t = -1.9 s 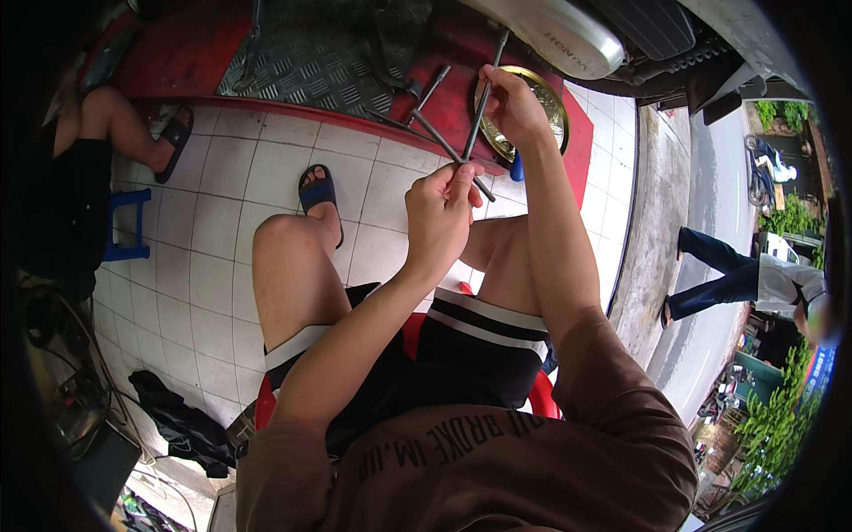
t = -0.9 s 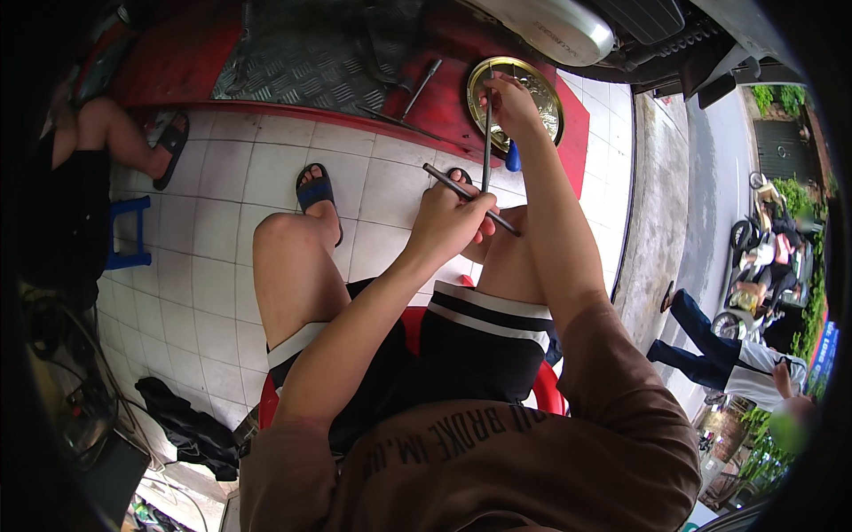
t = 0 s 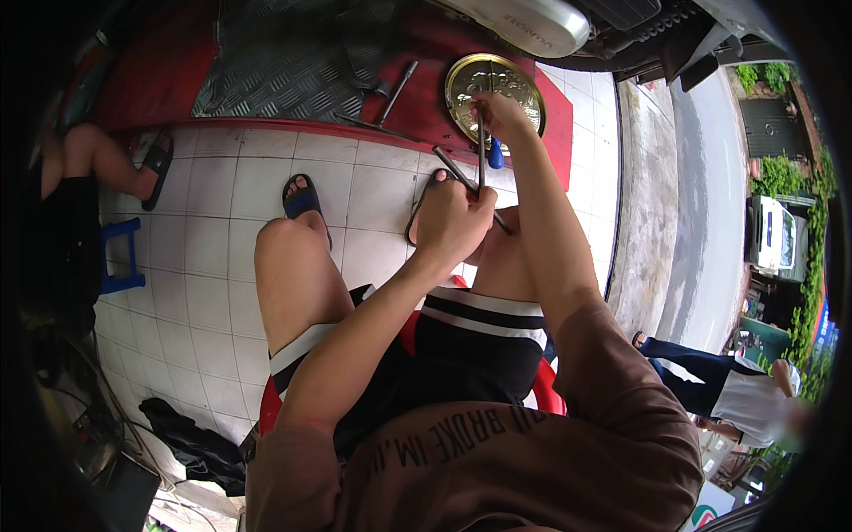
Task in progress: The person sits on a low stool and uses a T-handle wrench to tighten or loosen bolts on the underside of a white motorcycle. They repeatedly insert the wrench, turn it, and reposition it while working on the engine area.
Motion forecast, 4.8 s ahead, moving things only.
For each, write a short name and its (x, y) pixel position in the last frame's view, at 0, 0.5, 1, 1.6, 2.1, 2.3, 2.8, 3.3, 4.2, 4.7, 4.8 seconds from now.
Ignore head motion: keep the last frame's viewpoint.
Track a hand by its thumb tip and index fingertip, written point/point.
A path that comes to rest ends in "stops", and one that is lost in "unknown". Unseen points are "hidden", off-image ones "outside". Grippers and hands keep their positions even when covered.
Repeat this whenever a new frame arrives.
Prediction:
metal T-handle socket wrench: (482, 156) (487, 132) (505, 130) (515, 128) (524, 117) (530, 120) (530, 121) (535, 120) (539, 136) (520, 131) (525, 131)
left hand: (483, 192)/(478, 209) (474, 184)/(462, 184) (491, 186)/(485, 180) (504, 177)/(499, 185) (522, 164)/(514, 172) (534, 166)/(516, 173) (552, 176)/(530, 184) (545, 166)/(522, 178) (521, 175)/(540, 179) (473, 169)/(466, 171) (484, 179)/(472, 173)
right hand: (477, 94)/(473, 97) (508, 76)/(500, 72) (523, 65)/(522, 55) (527, 63)/(522, 56) (521, 134)/(488, 156) (531, 150)/(493, 159) (515, 163)/(496, 169) (517, 163)/(497, 171) (585, 146)/(558, 149) (522, 129)/(513, 142) (523, 130)/(515, 143)

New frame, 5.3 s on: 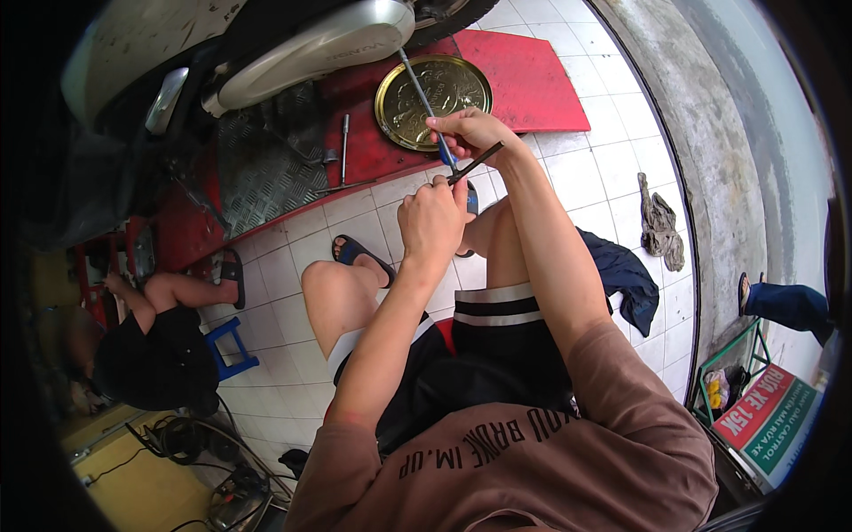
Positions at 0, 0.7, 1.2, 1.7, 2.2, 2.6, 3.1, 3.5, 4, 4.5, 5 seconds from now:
metal T-handle socket wrench: (434, 122) (413, 120) (428, 127) (413, 128) (427, 127) (420, 129) (417, 131) (411, 131) (413, 131) (425, 132) (430, 129)
left hand: (462, 179)/(442, 195) (426, 163)/(463, 138) (456, 211)/(397, 190) (467, 209)/(407, 175) (442, 211)/(385, 199) (477, 211)/(465, 178) (491, 223)/(446, 179) (483, 224)/(443, 182) (420, 212)/(357, 185) (400, 189)/(397, 176) (413, 186)/(411, 182)
right hand: (428, 121)/(433, 139) (414, 127)/(413, 139) (424, 139)/(433, 146) (409, 136)/(422, 144) (422, 127)/(429, 140) (411, 126)/(420, 140) (410, 124)/(420, 136) (403, 126)/(417, 136) (402, 115)/(409, 131) (415, 116)/(417, 135) (420, 115)/(427, 131)

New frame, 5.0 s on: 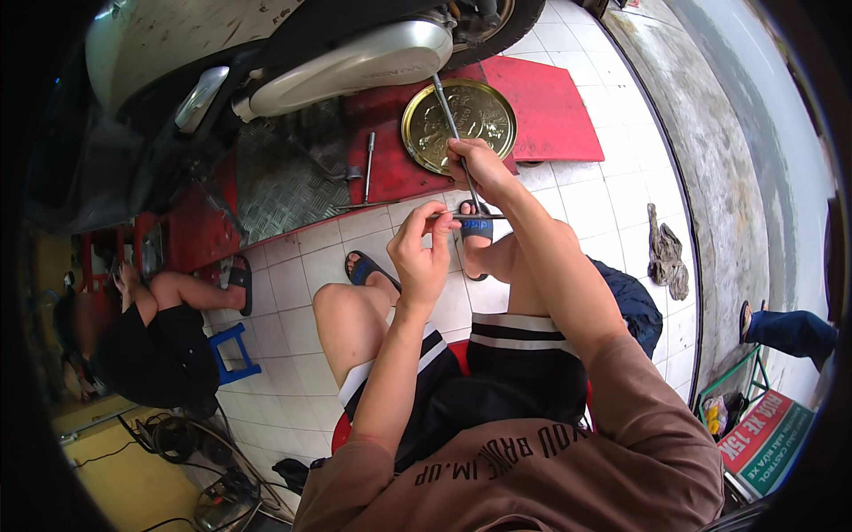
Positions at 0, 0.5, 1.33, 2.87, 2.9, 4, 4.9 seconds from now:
metal T-handle socket wrench: (461, 156) (459, 153) (443, 160) stops
left hand: (443, 211)/(441, 207) (439, 211)/(441, 211) (475, 220)/(490, 220) (466, 234)/(425, 215) (471, 236)/(439, 216) (470, 233)/(440, 212) (474, 232)/(429, 197)
right hand: (450, 140)/(456, 157) (449, 137)/(454, 158) (436, 184)/(447, 194) (430, 151)/(434, 163) (430, 150)/(434, 162) (438, 140)/(448, 151) (437, 132)/(443, 143)

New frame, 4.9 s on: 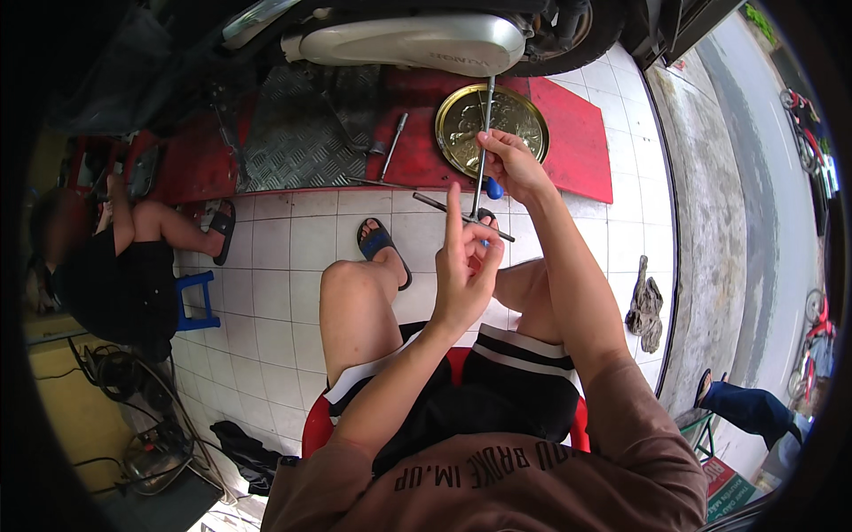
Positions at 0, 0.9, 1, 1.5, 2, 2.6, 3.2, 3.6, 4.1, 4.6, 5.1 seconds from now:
metal T-handle socket wrench: (483, 157) (474, 158) (475, 158) (477, 158) (472, 157) (481, 165) (496, 189) (483, 217) (475, 212) (480, 221) (479, 219)
left hand: (498, 242)/(461, 194) (472, 219)/(451, 187) (453, 221)/(424, 190) (477, 236)/(448, 194) (466, 221)/(458, 226) (477, 226)/(472, 233) (501, 265)/(498, 257) (500, 281)/(492, 281) (495, 275)/(486, 279) (498, 284)/(490, 293) (498, 286)/(489, 294)
right hand: (482, 133)/(484, 145) (462, 169)/(463, 183) (459, 168)/(462, 183) (467, 153)/(467, 170) (471, 144)/(469, 158) (494, 80)/(493, 74) (485, 108)/(484, 108) (459, 149)/(458, 151) (456, 151)/(456, 151) (454, 145)/(456, 155) (446, 147)/(458, 159)

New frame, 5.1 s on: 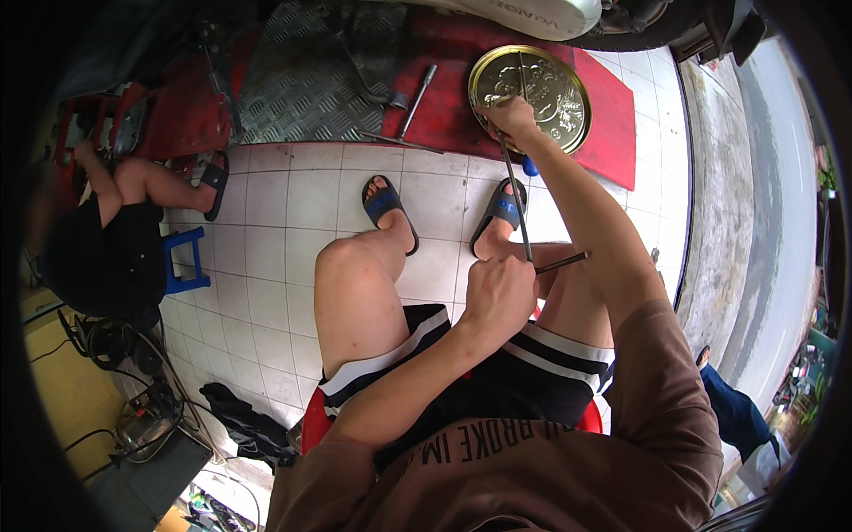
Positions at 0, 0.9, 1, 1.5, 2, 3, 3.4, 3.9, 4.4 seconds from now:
metal T-handle socket wrench: (516, 199) (429, 96) (386, 71) (334, 59) (265, 82) (264, 61) (260, 72) stops
left hand: (530, 279)/(518, 285) (455, 202)/(448, 219) (429, 183)/(427, 209) (348, 123)/(376, 160) (274, 123)/(338, 126) (284, 149)/(250, 143) (269, 143)/(238, 148) (263, 143)/(238, 150) (283, 141)/(241, 152)
right hand: (478, 108)/(490, 123) (426, 47)/(402, 67) (388, 28)/(368, 51) outside/(314, 12) (299, 14)/(294, 39) (264, 112)/(255, 126) (252, 113)/(243, 136) (246, 111)/(235, 142) (268, 150)/(268, 151)

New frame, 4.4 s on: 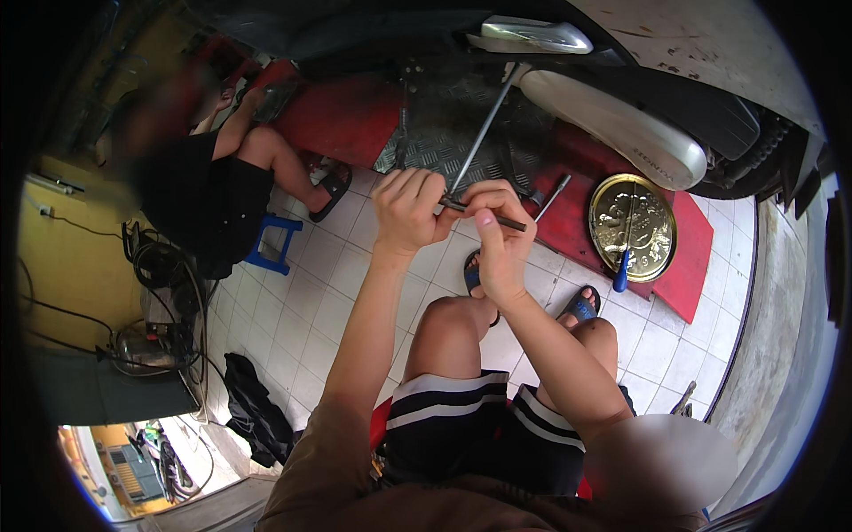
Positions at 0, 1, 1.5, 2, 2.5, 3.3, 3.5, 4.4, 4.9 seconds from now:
metal T-handle socket wrench: (475, 146) (480, 130) (471, 147) (478, 139) (463, 140) (468, 138) (468, 139) (462, 147) (467, 147)
left hand: (475, 206)/(431, 195) (475, 204)/(455, 207) (429, 201)/(448, 226) (415, 197)/(472, 187) (441, 233)/(407, 186) (453, 238)/(409, 185) (468, 252)/(448, 190) (444, 218)/(456, 224) (463, 250)/(460, 201)
right hand: (474, 211)/(470, 210) (424, 165)/(445, 206) (484, 158)/(467, 160) (454, 163)/(443, 182) (441, 172)/(431, 181) (455, 147)/(443, 158) (462, 142)/(451, 152) (450, 168)/(439, 176) (457, 160)/(446, 173)

